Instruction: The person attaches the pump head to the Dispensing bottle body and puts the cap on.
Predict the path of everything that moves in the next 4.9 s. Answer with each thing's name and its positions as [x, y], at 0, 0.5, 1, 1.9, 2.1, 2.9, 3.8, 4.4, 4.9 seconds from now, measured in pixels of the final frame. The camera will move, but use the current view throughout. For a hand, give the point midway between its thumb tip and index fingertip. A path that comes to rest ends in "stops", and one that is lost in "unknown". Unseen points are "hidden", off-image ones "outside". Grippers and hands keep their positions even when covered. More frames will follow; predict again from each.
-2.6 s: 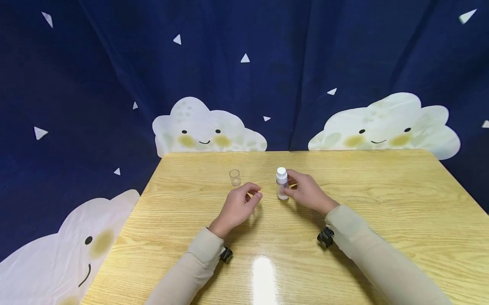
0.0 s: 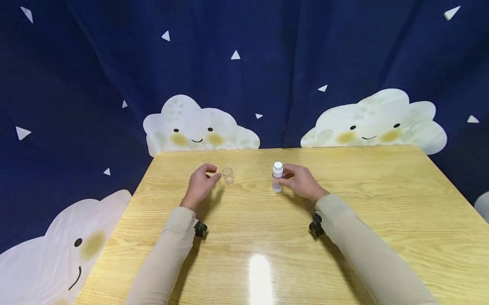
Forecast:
clear plastic cap: [228, 175] [228, 175] [228, 175] [228, 173] [229, 171] [238, 163] [251, 159] [253, 156] [260, 156]
left hand: [221, 171] [227, 173] [230, 174] [230, 171] [232, 169] [242, 162] [253, 158] [255, 152] [263, 153]

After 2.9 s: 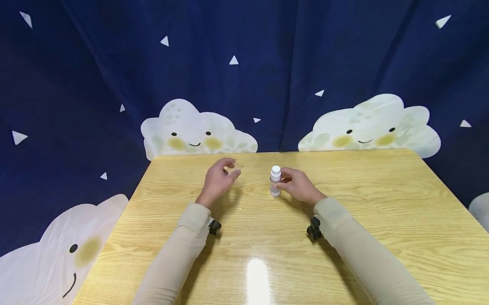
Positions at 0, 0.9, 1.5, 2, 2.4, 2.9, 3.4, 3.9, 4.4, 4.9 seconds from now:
clear plastic cap: [236, 166] [249, 162] [251, 159] [258, 159] [261, 160] [266, 161] [270, 162] [273, 165] [275, 169] [275, 173]
left hand: [240, 166] [252, 162] [253, 156] [261, 156] [267, 157] [272, 159] [276, 160] [278, 163] [281, 167] [280, 170]

